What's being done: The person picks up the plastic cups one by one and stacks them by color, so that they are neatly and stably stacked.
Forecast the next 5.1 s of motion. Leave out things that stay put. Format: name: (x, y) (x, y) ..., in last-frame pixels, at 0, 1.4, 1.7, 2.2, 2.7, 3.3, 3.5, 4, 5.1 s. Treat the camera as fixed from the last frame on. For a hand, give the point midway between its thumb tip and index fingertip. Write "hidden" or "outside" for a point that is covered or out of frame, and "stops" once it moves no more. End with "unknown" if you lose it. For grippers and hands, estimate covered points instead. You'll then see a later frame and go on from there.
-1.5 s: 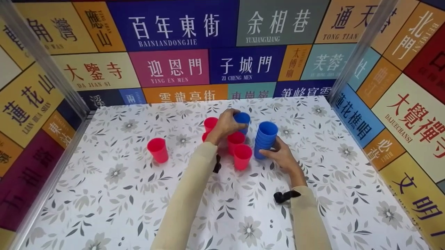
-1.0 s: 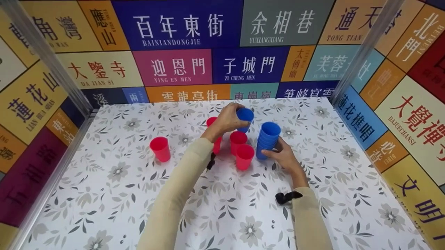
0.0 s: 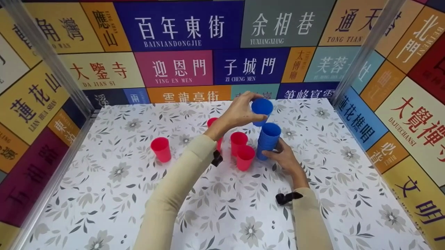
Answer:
blue plastic cup: (261, 111) (271, 129) stops
left hand: (269, 105) (272, 116) (259, 121) (226, 125) (190, 123) (162, 128) (160, 130) (161, 137) (159, 138)
right hand: (271, 140) (270, 140) (270, 141) (270, 141) (270, 141) (285, 142) (285, 147) (276, 151) (256, 149)

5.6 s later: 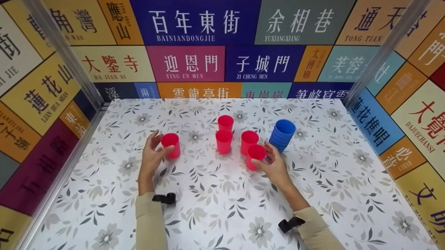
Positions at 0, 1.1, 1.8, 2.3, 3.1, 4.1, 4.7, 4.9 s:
red plastic cup: (255, 157) (254, 158) (236, 145) (222, 132) (195, 122) (165, 126) (166, 132) (169, 133)
right hand: (263, 147) (259, 150) (241, 138) (226, 125) (199, 114) (167, 117) (169, 123) (172, 125)

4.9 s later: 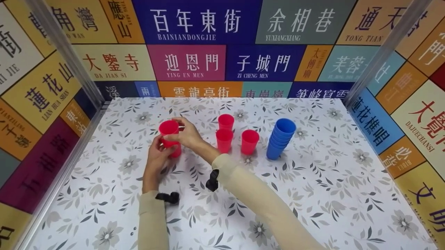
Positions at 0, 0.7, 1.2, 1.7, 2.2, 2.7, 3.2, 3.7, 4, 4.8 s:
red plastic cup: (249, 142) (249, 142) (249, 142) (249, 142) (249, 142) (250, 143) (250, 142) (250, 139) (249, 137) (239, 130)
right hand: (173, 124) (193, 114) (221, 107) (246, 115) (253, 126) (254, 131) (254, 132) (253, 129) (252, 127) (241, 120)

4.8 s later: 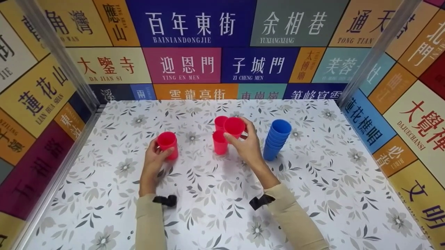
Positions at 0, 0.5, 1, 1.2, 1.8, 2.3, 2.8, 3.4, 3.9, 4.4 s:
red plastic cup: (234, 130) (223, 127) (213, 124) (208, 123) (192, 123) (182, 121) (169, 123) (166, 131) (167, 134) (166, 139)
right hand: (237, 122) (226, 119) (216, 117) (211, 116) (195, 115) (184, 112) (172, 114) (168, 121) (169, 126) (172, 126)

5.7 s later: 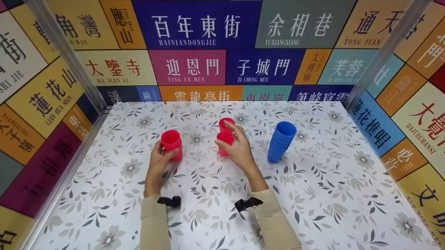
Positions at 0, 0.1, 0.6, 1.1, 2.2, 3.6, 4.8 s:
red plastic cup: (225, 144) (225, 144) (225, 144) (225, 143) (226, 140) (211, 130) (168, 124)
right hand: (224, 127) (227, 127) (231, 129) (231, 134) (231, 132) (216, 124) (172, 116)

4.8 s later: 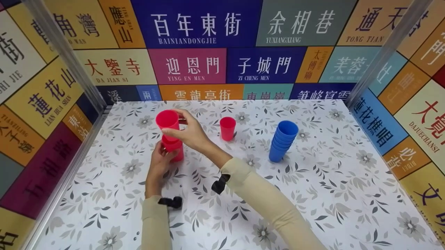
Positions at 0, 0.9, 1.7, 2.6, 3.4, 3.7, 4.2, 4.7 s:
red plastic cup: (168, 124) (171, 137) stops
right hand: (173, 116) (176, 120) (210, 115) (235, 117) (232, 122) (233, 122) (233, 119) (227, 118)

